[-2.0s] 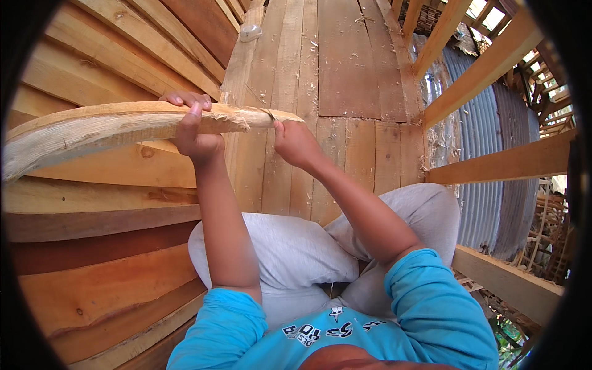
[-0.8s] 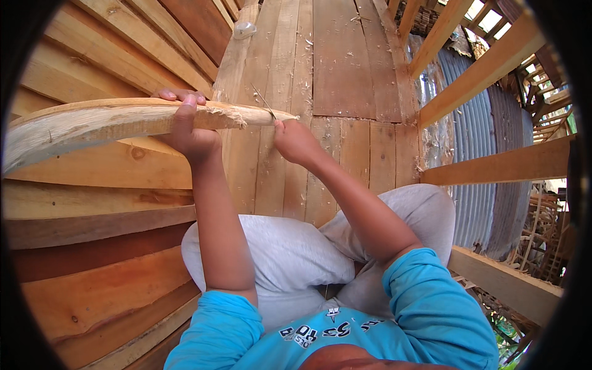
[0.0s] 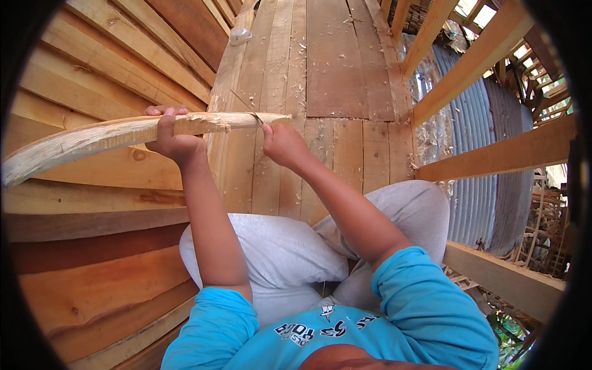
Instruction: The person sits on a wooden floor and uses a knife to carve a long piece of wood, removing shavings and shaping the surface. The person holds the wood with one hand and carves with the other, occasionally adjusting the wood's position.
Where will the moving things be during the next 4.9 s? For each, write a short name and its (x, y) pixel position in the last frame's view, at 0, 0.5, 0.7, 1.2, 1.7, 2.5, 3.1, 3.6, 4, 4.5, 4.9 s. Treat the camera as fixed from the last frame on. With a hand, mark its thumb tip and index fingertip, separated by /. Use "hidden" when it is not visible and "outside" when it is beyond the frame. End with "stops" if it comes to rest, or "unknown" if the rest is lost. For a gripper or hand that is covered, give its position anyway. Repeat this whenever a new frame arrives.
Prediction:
carving knife: (257, 118) (224, 119) (283, 118) (254, 116) (270, 117) (289, 117) (269, 116) (261, 119) (259, 119) (295, 124) (305, 134)
right hand: (267, 126)/(273, 137) (249, 129)/(257, 140) (282, 122)/(286, 133) (260, 124)/(267, 136) (278, 125)/(284, 137) (288, 125)/(293, 135) (275, 125)/(282, 138) (271, 128)/(278, 139) (273, 129)/(280, 140) (292, 129)/(297, 141) (296, 128)/(304, 137)

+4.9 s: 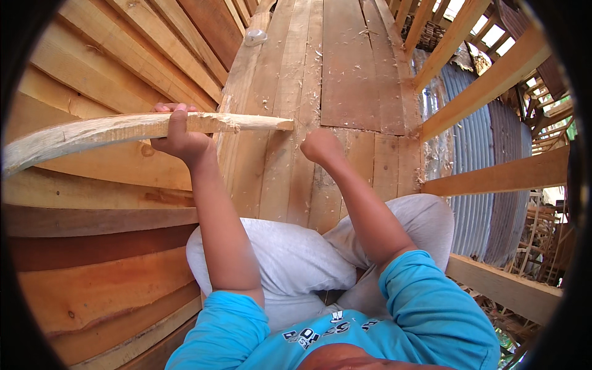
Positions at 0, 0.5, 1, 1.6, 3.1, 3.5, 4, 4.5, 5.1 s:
long piece of pale wood: (146, 126) (145, 123) (144, 123) (145, 122) (159, 116) (156, 121) stops
carving knife: (316, 143) (327, 156) (329, 160) (332, 155) (319, 128) (328, 157) (351, 116) (347, 108) (268, 122)
left hand: (180, 106)/(169, 110) (180, 105)/(169, 109) (182, 103)/(169, 109) (182, 102)/(169, 107) (208, 98)/(187, 96) (201, 100)/(179, 99) (196, 103)/(175, 101) (203, 103)/(184, 101) (211, 109)/(189, 100)
right hand: (308, 135)/(314, 145) (340, 156)/(337, 150) (343, 156)/(338, 148) (348, 153)/(343, 144) (324, 146)/(326, 136) (345, 154)/(342, 144) (363, 130)/(365, 120) (351, 114)/(353, 124) (285, 133)/(290, 148)

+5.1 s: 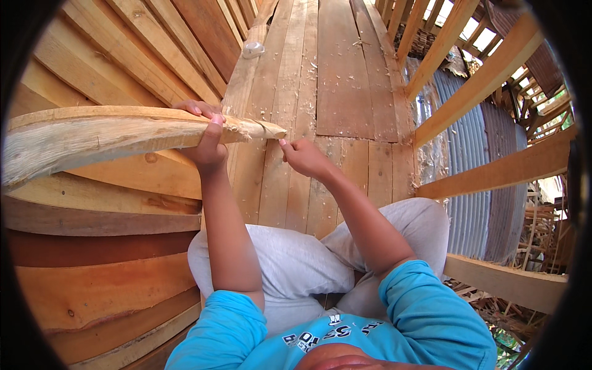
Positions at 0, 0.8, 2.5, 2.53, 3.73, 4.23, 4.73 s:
carving knife: (266, 132) (272, 132) (254, 128) (268, 127) (266, 129) (258, 128) (263, 129)
left hand: (215, 119)/(194, 111) (202, 123)/(185, 115) (207, 121)/(190, 114) stops
right hand: (282, 143)/(287, 157) (281, 142)/(288, 157) (272, 136)/(280, 154) (278, 135)/(284, 153) (273, 139)/(279, 157) (267, 139)/(275, 159) (275, 142)/(280, 156)

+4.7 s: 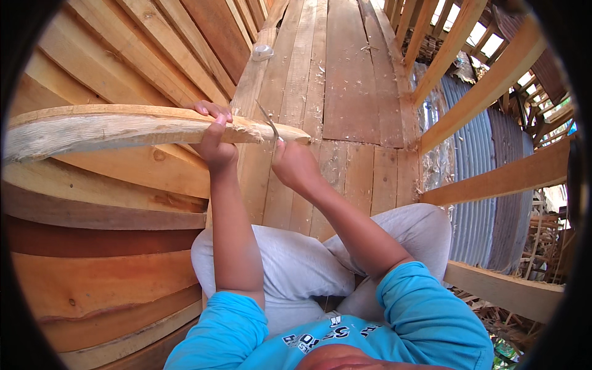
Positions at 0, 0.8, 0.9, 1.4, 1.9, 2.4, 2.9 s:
long piece of pale wood: (169, 125) (173, 122) (180, 118) (170, 128) (171, 128) (168, 123) (171, 115)
carving knife: (274, 129) (304, 136) (291, 130) (269, 130) (260, 130) (271, 125) (302, 130)
left hand: (220, 119)/(203, 111) (223, 116)/(205, 107) (231, 113)/(212, 105) (216, 118)/(198, 111) (214, 119)/(198, 112) (225, 116)/(207, 107) (227, 113)/(211, 107)
right hand: (285, 143)/(289, 157) (306, 141)/(306, 163) (296, 137)/(298, 160) (280, 136)/(288, 156) (274, 140)/(284, 159) (286, 137)/(294, 156) (304, 139)/(315, 151)

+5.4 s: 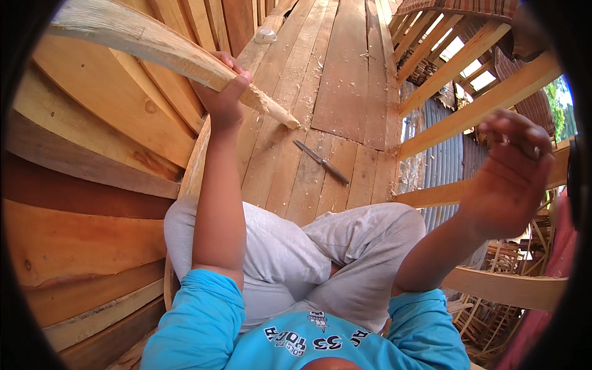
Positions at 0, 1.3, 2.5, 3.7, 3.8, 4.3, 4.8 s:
long piece of pale wood: (190, 60) (192, 76) (186, 75) (193, 72) (193, 73) (188, 76) (194, 75)
carving knife: (322, 162) (296, 118) (281, 128) (300, 139) (295, 137) (295, 138) (285, 134)
left hand: (240, 75)/(223, 65) (244, 85)/(227, 71) (231, 87)/(217, 72) (235, 86)/(222, 69) (236, 87)/(223, 70) (231, 82)/(215, 70) (239, 83)/(222, 70)

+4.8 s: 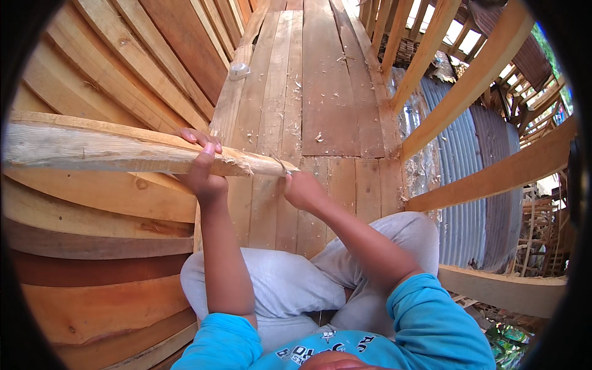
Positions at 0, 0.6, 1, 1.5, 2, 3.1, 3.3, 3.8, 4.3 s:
long piece of pale wood: (164, 153) (158, 153) (161, 151) (164, 150) (169, 148) (177, 151) (174, 153) stops
carving knife: (283, 167) (353, 144) (325, 161) (297, 163) (356, 121) hidden hidden (402, 125) (393, 130)
left hand: (207, 147)/(189, 139) (202, 146)/(183, 139) (212, 146)/(193, 138) (219, 146)/(197, 138) (215, 143)/(197, 136) (213, 146)/(195, 133) (211, 147)/(195, 136) (210, 146)/(192, 135) (215, 148)/(196, 136)
right hand: (289, 178)/(294, 186) (343, 165)/(350, 161) (331, 173)/(337, 170) (310, 170)/(304, 160) (354, 140)/(359, 140) (398, 145)/(397, 144) (395, 148)/(395, 149) (392, 131)/(395, 128) (385, 145)/(390, 145)

